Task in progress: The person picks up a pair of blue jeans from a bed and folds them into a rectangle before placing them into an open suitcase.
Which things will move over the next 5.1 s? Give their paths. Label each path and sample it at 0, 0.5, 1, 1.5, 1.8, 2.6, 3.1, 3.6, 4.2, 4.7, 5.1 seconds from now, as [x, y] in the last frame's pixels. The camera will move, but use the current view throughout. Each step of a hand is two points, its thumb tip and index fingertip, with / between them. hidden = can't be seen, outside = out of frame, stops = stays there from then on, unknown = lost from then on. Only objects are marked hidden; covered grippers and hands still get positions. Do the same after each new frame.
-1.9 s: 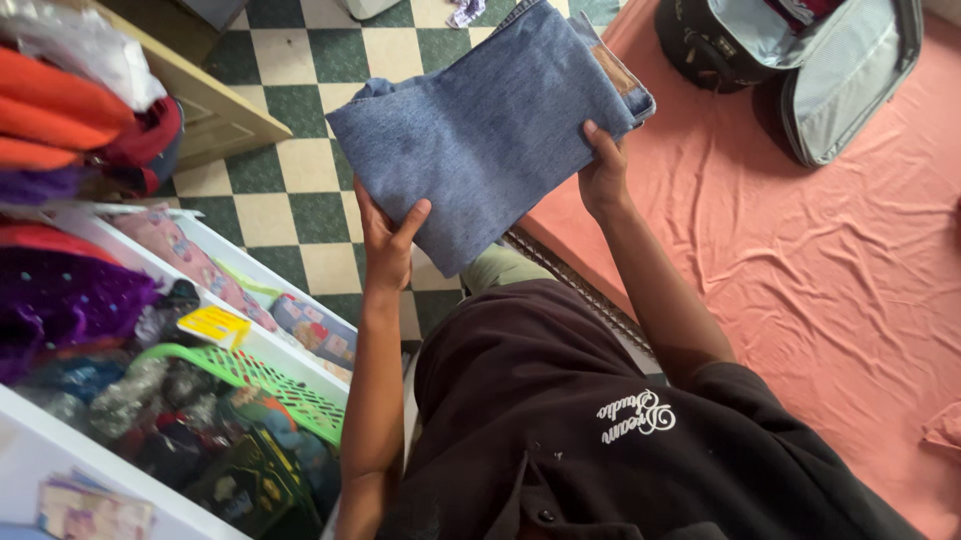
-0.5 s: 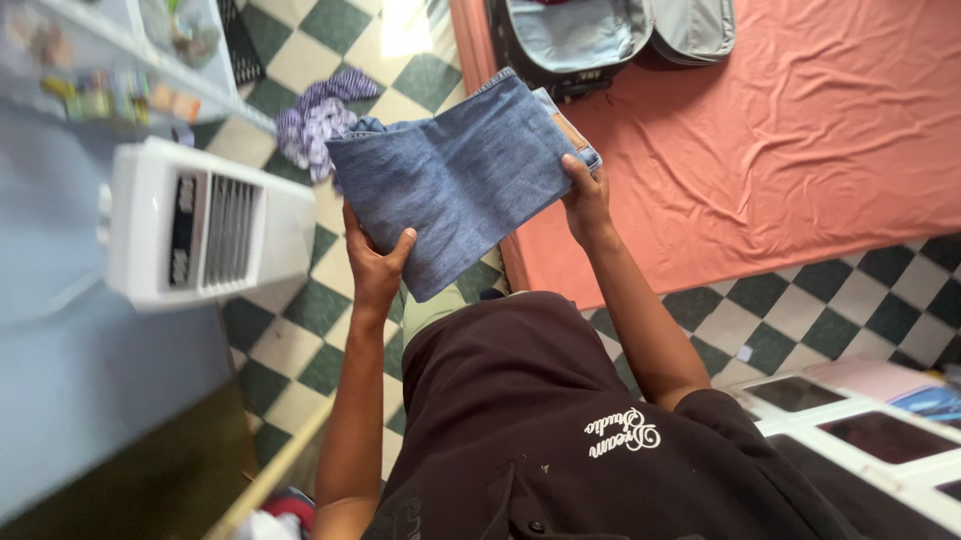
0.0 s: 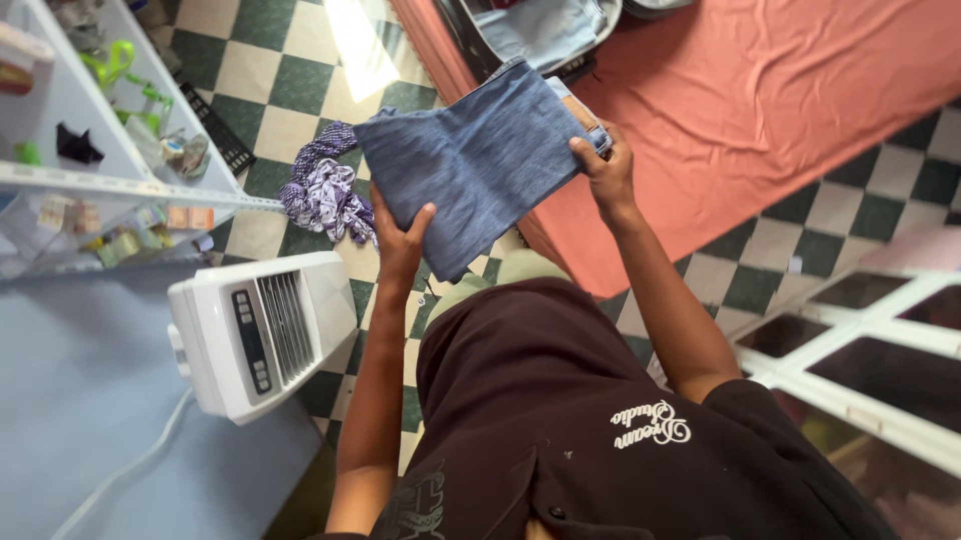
folded medium-blue jeans: [478, 165] [602, 108] [650, 23] [646, 11] [647, 10] [630, 6] [605, 27] [595, 39] [597, 42] [676, 8] [676, 8]
left hand: [431, 210]/[382, 170] [521, 173]/[487, 130] [538, 125]/[511, 91] [527, 115]/[505, 84] [528, 125]/[501, 101] [558, 149]/[526, 82] [542, 157]/[518, 98] [539, 164]/[513, 108] [539, 161]/[528, 133] [546, 122]/[541, 114] [525, 129]/[524, 116]
right hand: [574, 140]/[583, 123] [670, 137]/[674, 127] [673, 88]/[682, 75] [644, 89]/[655, 75] [643, 90]/[654, 75] [567, 118]/[588, 67] [559, 132]/[583, 74] [552, 141]/[573, 94] [559, 134]/[573, 78] [586, 111]/[583, 92] [608, 80]/[588, 63]

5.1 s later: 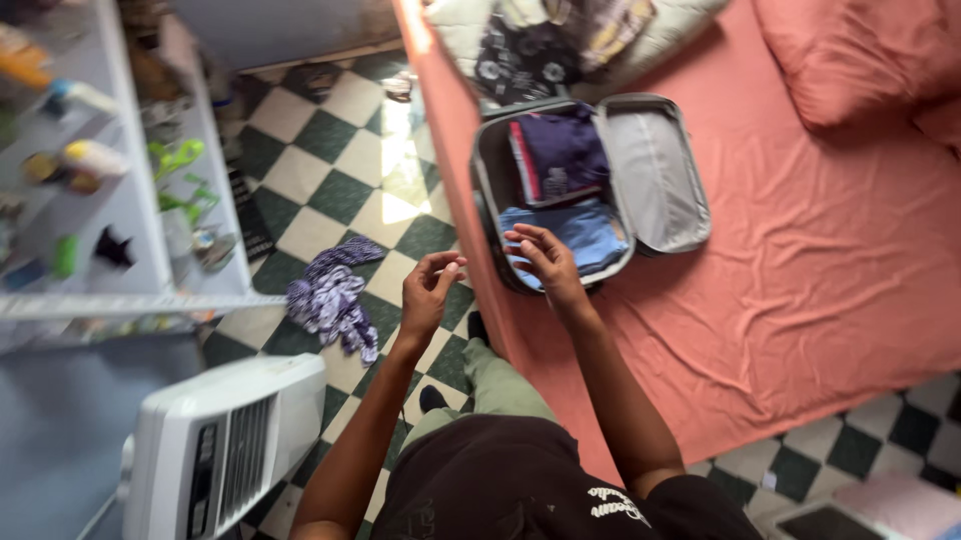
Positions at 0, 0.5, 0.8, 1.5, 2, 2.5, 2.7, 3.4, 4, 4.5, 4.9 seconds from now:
left hand: [454, 266]/[457, 256] [308, 321]/[308, 303] [297, 338]/[297, 320] [339, 338]/[335, 323] [334, 410]/[331, 394] [304, 417]/[300, 399] [274, 441]/[272, 422] [289, 473]/[297, 454] [393, 462]/[398, 439] [676, 420]/[677, 400] [922, 432]/[922, 412]
right hand: [524, 246]/[516, 230] [379, 273]/[364, 258] [350, 281]/[333, 270] [379, 264]/[358, 253] [353, 322]/[334, 320] [325, 313]/[307, 307] [302, 327]/[286, 318] [371, 381]/[361, 366] [518, 393]/[507, 372] [828, 413]/[810, 385] outside

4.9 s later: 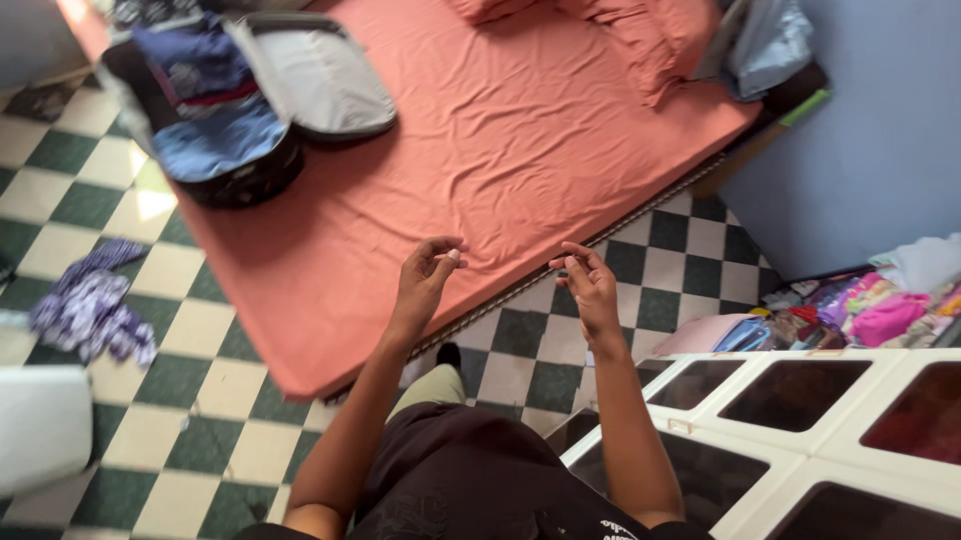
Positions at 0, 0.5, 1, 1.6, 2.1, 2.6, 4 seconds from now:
left hand: [455, 255]/[460, 244] [538, 228]/[544, 224] [621, 182]/[622, 182] [734, 139]/[731, 139] [794, 106]/[792, 107] [778, 59]/[775, 56] [664, 84]/[657, 81]
right hand: [569, 259]/[563, 247] [646, 261]/[641, 250] [736, 230]/[730, 220] [822, 178]/[813, 171] [910, 153]/[900, 147] [858, 113]/[851, 108] outside

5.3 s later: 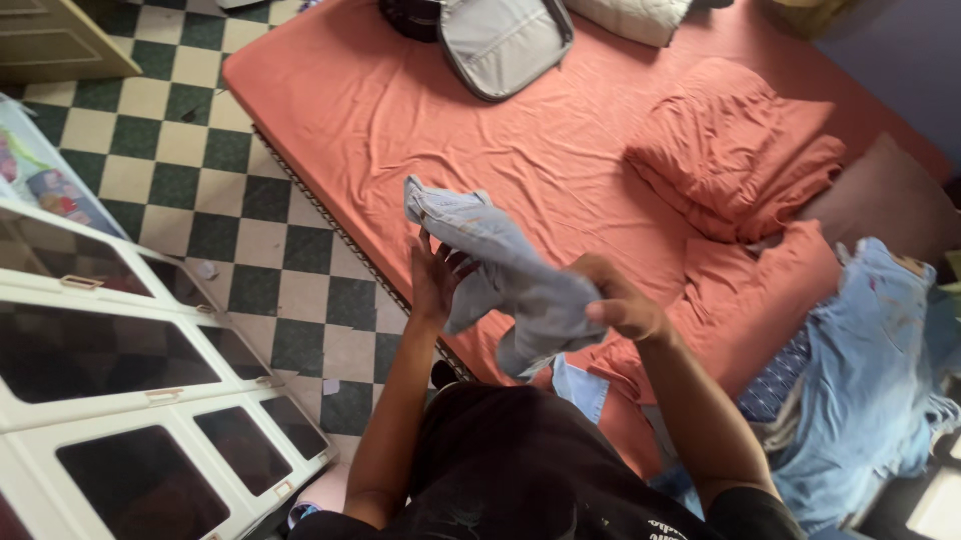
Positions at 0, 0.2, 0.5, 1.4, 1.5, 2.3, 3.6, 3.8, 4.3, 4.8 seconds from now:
light-blue faded jeans: [510, 278] [471, 272] [431, 245] [425, 209] [421, 209] [380, 207] [348, 182] [338, 182] [339, 130] [312, 105]
left hand: [411, 242]/[432, 217] [407, 209]/[404, 197] [406, 214]/[367, 182] [368, 221]/[407, 169] [366, 223]/[408, 178] [307, 182]/[313, 163] [261, 193]/[240, 167] [241, 181]/[215, 152] [258, 164]/[233, 123] [230, 125]/[200, 85]
right hand: [597, 308]/[576, 304] [512, 299]/[533, 303] [466, 297]/[496, 290] [455, 226]/[477, 142] [451, 226]/[453, 153] [458, 231]/[453, 211] [417, 124]/[413, 86] [414, 130]/[410, 96] [430, 94]/[434, 63] [408, 62]/[397, 30]

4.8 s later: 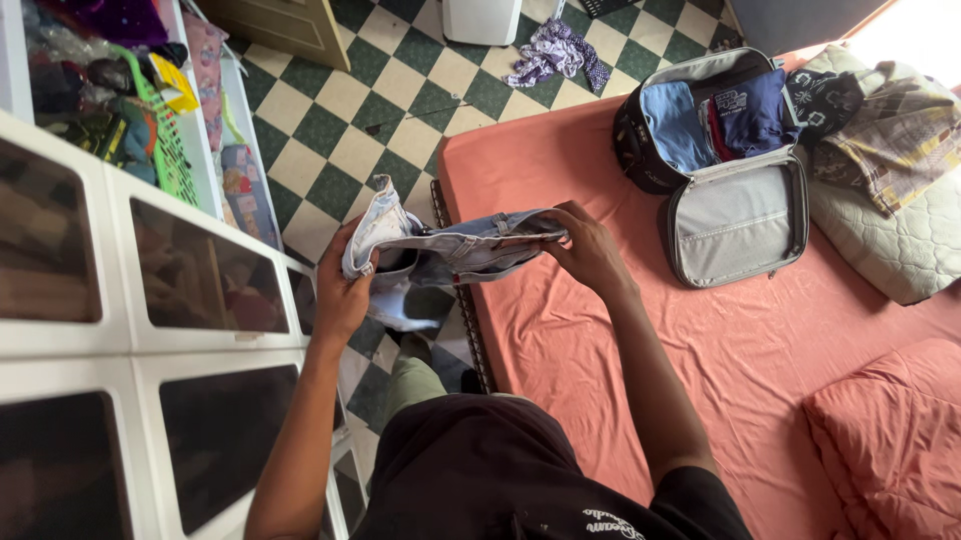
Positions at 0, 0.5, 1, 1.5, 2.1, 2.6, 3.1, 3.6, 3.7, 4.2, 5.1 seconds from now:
light-blue faded jeans: [447, 255] [432, 229] [392, 136] [393, 122] [385, 128] [383, 109] [465, 94] [506, 142] [511, 150] [518, 156] [567, 138]
left hand: [378, 252]/[372, 218] [372, 221]/[350, 185] [302, 150]/[304, 104] [305, 146]/[306, 85] [286, 122]/[313, 80] [375, 108]/[365, 97] [428, 115]/[418, 89] [472, 127]/[475, 110] [483, 140]/[489, 120] [448, 161]/[456, 116] [489, 117]/[504, 76]
right hand: [541, 244]/[543, 217] [516, 203]/[517, 154] [478, 113]/[476, 73] [482, 89]/[462, 38] [452, 58]/[425, 32] [396, 49]/[358, 18] [490, 66]/[447, 34] [586, 59]/[581, 48] [594, 66]/[591, 57] [606, 97]/[610, 85] [733, 89]/[748, 76]

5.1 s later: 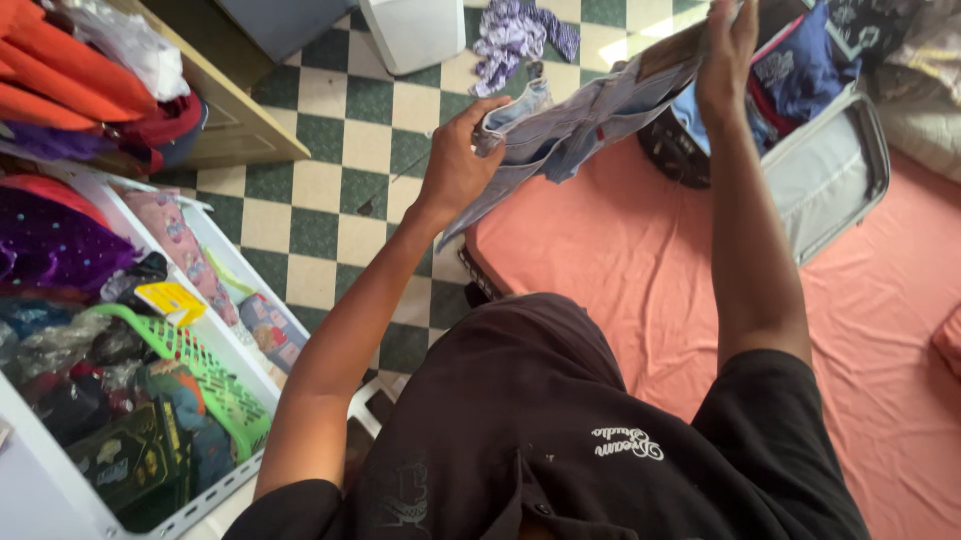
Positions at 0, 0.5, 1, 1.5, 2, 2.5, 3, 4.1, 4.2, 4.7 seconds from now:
light-blue faded jeans: [578, 127] [611, 142] [607, 166] [612, 184] [607, 238] [602, 298] [553, 289] stops
left hand: [503, 143]/[506, 98] [544, 196]/[558, 167] [586, 234]/[603, 208] [627, 264]/[643, 245] [639, 331]/[652, 317] [636, 414]/[642, 396] [594, 411]/[596, 397] [422, 309]/[426, 295] [423, 290]/[426, 275] [447, 213]/[454, 202]
right hand: [727, 13]/outside [725, 79]/[744, 62] [738, 146]/[768, 123] [768, 172]/[788, 159] [757, 250]/[767, 231] [733, 332]/[736, 316] [734, 350]/[730, 342] [529, 270]/[526, 262] [529, 260]/[526, 252] [571, 247]/[572, 239]

